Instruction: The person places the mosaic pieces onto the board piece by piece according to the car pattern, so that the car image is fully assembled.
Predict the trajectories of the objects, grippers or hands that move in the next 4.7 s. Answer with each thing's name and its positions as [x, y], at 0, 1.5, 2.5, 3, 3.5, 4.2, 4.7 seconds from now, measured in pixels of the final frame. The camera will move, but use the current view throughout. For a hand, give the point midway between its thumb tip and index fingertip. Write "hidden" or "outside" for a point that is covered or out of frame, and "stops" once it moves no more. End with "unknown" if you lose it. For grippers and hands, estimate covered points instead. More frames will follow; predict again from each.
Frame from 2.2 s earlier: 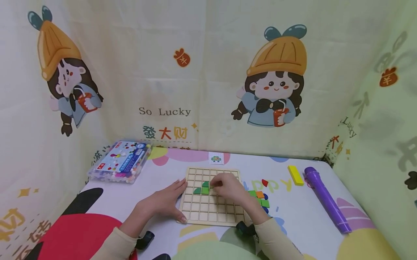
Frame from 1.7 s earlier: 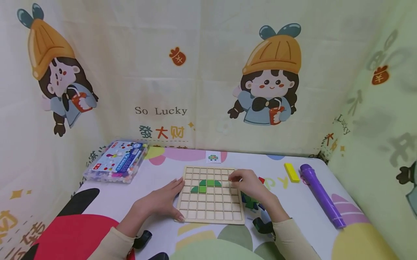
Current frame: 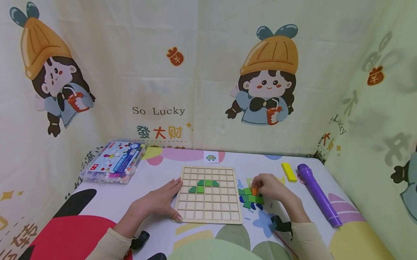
orange square tile: [255, 191] [216, 188] [208, 189] stops
right hand: [255, 192] [215, 188] [209, 188] [209, 189] [221, 183] [244, 176] [257, 177]

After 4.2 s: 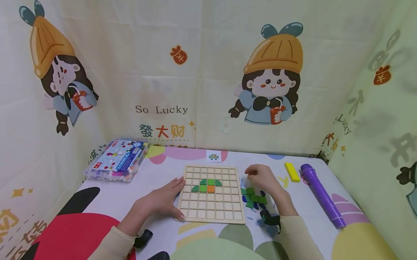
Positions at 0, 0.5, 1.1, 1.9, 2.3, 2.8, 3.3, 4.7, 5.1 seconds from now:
red quarter-circle tile: [262, 180] [262, 180] [261, 179] [257, 179] [248, 179] [236, 181] [222, 187] [218, 189] [218, 189]
right hand: [247, 176] [260, 177] [261, 183] [258, 181] [250, 180] [236, 180] [222, 185] [216, 187] [217, 188]

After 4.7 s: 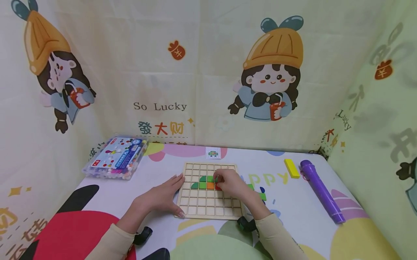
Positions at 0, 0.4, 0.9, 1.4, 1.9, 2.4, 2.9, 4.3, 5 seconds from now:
dark green quarter-circle tile: [243, 188] [243, 188] [243, 188] [243, 188] [243, 188] [243, 188] [243, 186] [226, 186] [225, 186]
right hand: [215, 184] [217, 186] [230, 179] [246, 184] [250, 188] [243, 189] [245, 188] [225, 188] [222, 189]

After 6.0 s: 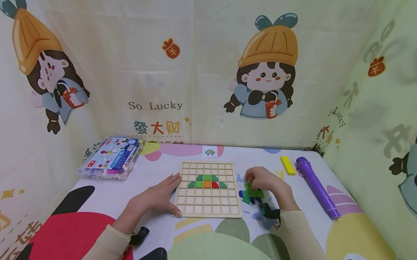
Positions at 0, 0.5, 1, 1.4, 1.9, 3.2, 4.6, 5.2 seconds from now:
dark green quarter-circle tile: [245, 194] [244, 193] [244, 192] [236, 190] [214, 189] [191, 191] stops
right hand: [249, 187] [243, 194] [245, 194] [237, 192] [215, 190] [188, 192] [244, 186] [249, 187]

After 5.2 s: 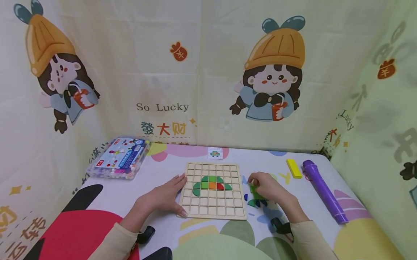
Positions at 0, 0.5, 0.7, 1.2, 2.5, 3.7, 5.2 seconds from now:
light green square tile: [253, 189] [253, 190] [253, 189] [253, 189] [211, 188] [204, 193] [204, 193]
right hand: [254, 189] [253, 191] [253, 190] [254, 190] [212, 189] [204, 193] [245, 190]

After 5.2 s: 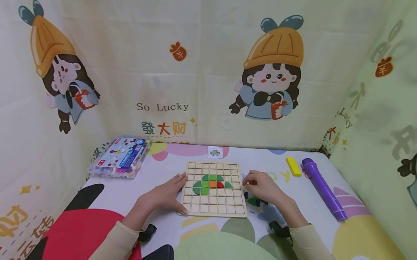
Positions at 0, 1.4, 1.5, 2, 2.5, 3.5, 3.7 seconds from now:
light green square tile: hidden [256, 195] [256, 195] [255, 195] [246, 191] [221, 190] [218, 190]
right hand: [244, 188] [255, 196] [255, 196] [255, 196] [246, 193] [220, 191] [216, 192]

